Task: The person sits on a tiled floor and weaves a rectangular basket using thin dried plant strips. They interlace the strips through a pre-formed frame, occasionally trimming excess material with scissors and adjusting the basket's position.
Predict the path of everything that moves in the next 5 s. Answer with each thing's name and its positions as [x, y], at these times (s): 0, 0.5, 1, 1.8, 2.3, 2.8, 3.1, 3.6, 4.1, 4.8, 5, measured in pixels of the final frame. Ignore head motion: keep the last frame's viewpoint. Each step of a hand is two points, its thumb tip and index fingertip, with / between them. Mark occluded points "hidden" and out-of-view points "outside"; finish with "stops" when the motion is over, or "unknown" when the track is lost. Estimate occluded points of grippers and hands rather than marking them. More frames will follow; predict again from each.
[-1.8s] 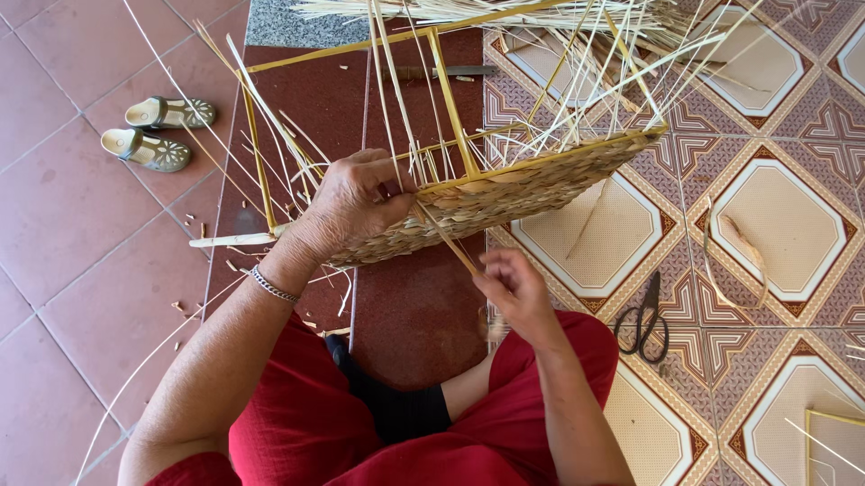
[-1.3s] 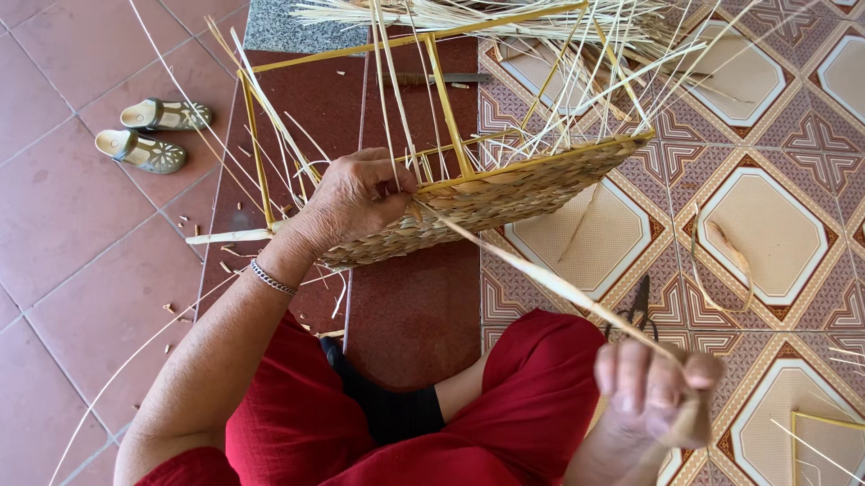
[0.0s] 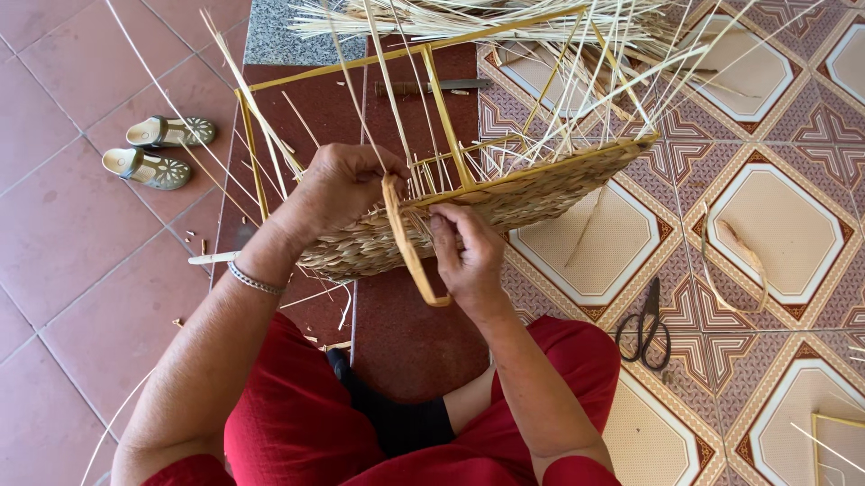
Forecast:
flat tan dried plant strip: [416, 267] [427, 259] [458, 257] [457, 264] [407, 271] [445, 249] [434, 250] [434, 255] [428, 270] [404, 240] [429, 290]
left hand: [399, 182]/[407, 177] [405, 198]/[404, 183] [407, 198]/[408, 190] [411, 203]/[404, 197] [400, 191]/[410, 172] [394, 200]/[394, 204] [393, 200]/[397, 202] [395, 200]/[394, 203] [392, 195]/[393, 202] [403, 202]/[396, 200] [407, 218]/[398, 202]
right hand: [435, 218]/[435, 214] [426, 221]/[428, 214] [418, 224]/[423, 216] [422, 216]/[428, 209] [423, 218]/[427, 221] [465, 274]/[466, 273] [448, 284]/[440, 264] [432, 247]/[428, 237] [427, 300]/[431, 302] [404, 252]/[401, 249] [425, 241]/[422, 243]

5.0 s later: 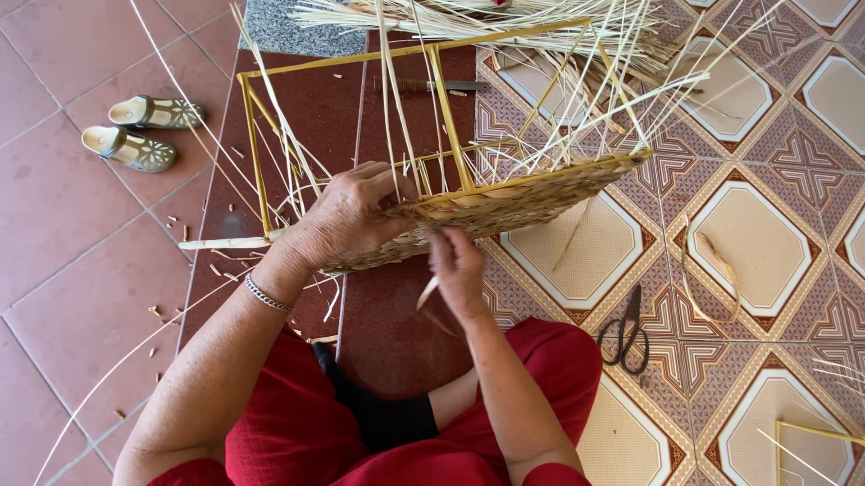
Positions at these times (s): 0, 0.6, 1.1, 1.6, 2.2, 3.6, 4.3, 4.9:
flat tan dried plant strip: [428, 288] [492, 268] [572, 286] [436, 244] [427, 246] [394, 253] [460, 249] [440, 234]
left hand: [415, 215]/[406, 198] [412, 199]/[411, 194] [376, 180]/[404, 140] [411, 191]/[400, 142] [397, 157]/[407, 152] [418, 189]/[435, 163] [402, 195]/[411, 190] [420, 203]/[417, 192]
right hand: [426, 239]/[423, 240] [518, 282]/[507, 269] [710, 338]/[664, 326] [446, 270]/[445, 290] [450, 218]/[452, 210] [432, 207]/[438, 210] [488, 280]/[492, 281] [449, 252]/[455, 230]

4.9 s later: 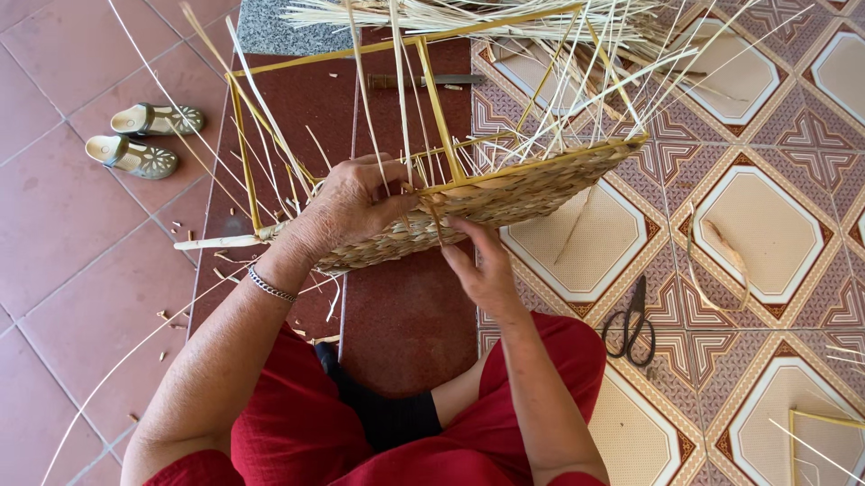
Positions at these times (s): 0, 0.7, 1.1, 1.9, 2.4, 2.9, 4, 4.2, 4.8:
flat tan dried plant strip: [439, 232] [451, 243] [471, 290] [471, 335] [457, 266] [418, 261] [416, 262] [410, 261] [424, 261]
left hand: [416, 202]/[413, 191] [412, 183]/[405, 191] [411, 191]/[404, 190] [403, 157]/[412, 141] [402, 169]/[416, 164] [415, 181]/[420, 168] [418, 193]/[427, 170] [411, 187]/[424, 157] [410, 194]/[416, 187]
right hand: [449, 250]/[454, 228] [452, 231]/[454, 243] [503, 338]/[500, 309] [493, 294]/[487, 319] [455, 205]/[452, 244] [422, 237]/[428, 215] [424, 205]/[435, 207] stops

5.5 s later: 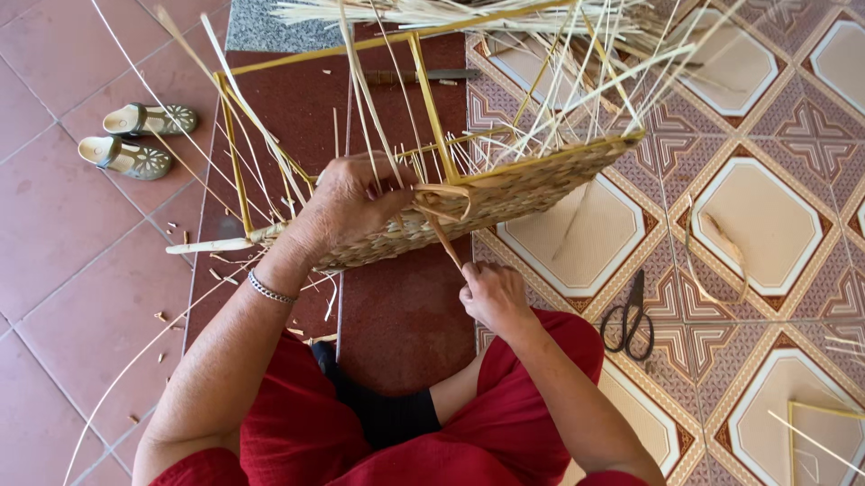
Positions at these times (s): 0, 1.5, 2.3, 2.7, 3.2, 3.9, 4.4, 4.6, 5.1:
flat tan dried plant strip: [443, 240] [551, 254] [452, 266] [429, 230] [406, 245] [382, 246] [372, 238] [372, 230] [484, 238]
left hand: [408, 193]/[412, 187] [360, 191]/[397, 159] [397, 181]/[414, 162] [408, 152]/[412, 136] [430, 184]/[435, 165] [428, 193]/[434, 188] [377, 158]/[397, 127] [390, 196]/[399, 138] [401, 186]/[409, 176]
right hand: [474, 284]/[472, 282] [643, 316]/[640, 283] [434, 215]/[425, 232] [452, 208]/[455, 195] [439, 218]/[437, 197] [440, 206]/[449, 204] [440, 204]/[446, 214] [451, 214]/[453, 218] [527, 284]/[530, 274]

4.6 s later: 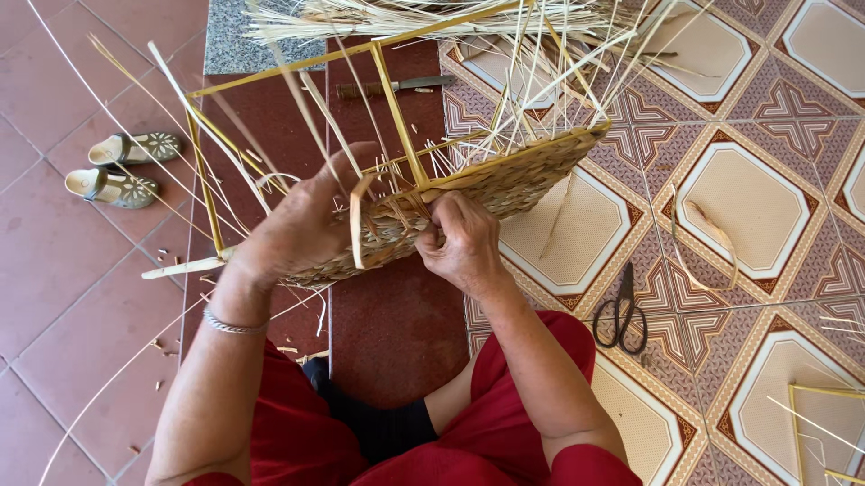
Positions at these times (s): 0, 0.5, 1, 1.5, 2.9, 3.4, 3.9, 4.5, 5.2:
flat tan dried plant strip: [358, 240] [477, 240] [430, 226] [437, 232] [442, 238] [442, 239] [470, 232] [451, 151] [452, 136]
left hand: [370, 206]/[374, 148] [383, 195]/[390, 185] [401, 182]/[398, 183] [394, 179]/[393, 183] [409, 155]/[414, 145] [408, 179]/[408, 171] [416, 196]/[414, 186] [420, 193]/[417, 185] [411, 183]/[415, 171]
right hand: [437, 220]/[439, 224] [523, 284]/[526, 274] [428, 233]/[431, 225] [439, 238]/[442, 251] [476, 187]/[447, 217] [421, 230]/[424, 212] [424, 225]/[426, 207] [422, 208]/[430, 202] [420, 202]/[425, 199]

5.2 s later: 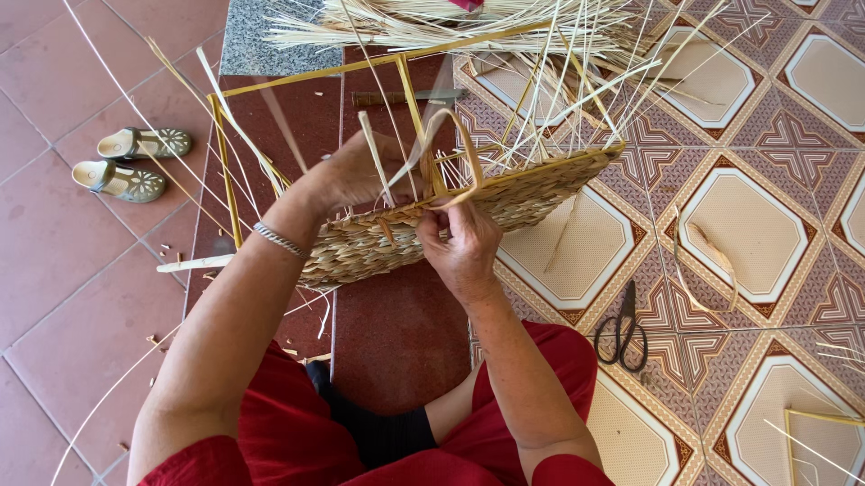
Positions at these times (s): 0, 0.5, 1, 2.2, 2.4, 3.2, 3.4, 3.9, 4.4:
flat tan dried plant strip: [464, 142] [424, 189] [422, 272] [547, 248] [504, 270] [437, 240] [434, 241] [431, 242] [426, 245]
left hand: [422, 185]/[426, 174] [378, 208]/[393, 149] [408, 207]/[415, 193] [338, 146]/[364, 105] [374, 123]/[397, 118] [413, 174]/[420, 162] [419, 187]/[428, 174] [418, 186]/[416, 179] [422, 191]/[425, 177]
right hand: [430, 204]/[436, 201] [421, 270]/[424, 269] [427, 337]/[436, 329] [604, 305]/[590, 277] [577, 257]/[555, 281] [437, 216]/[438, 206] [434, 226]/[435, 206] [428, 225]/[434, 202] [425, 216]/[437, 208]

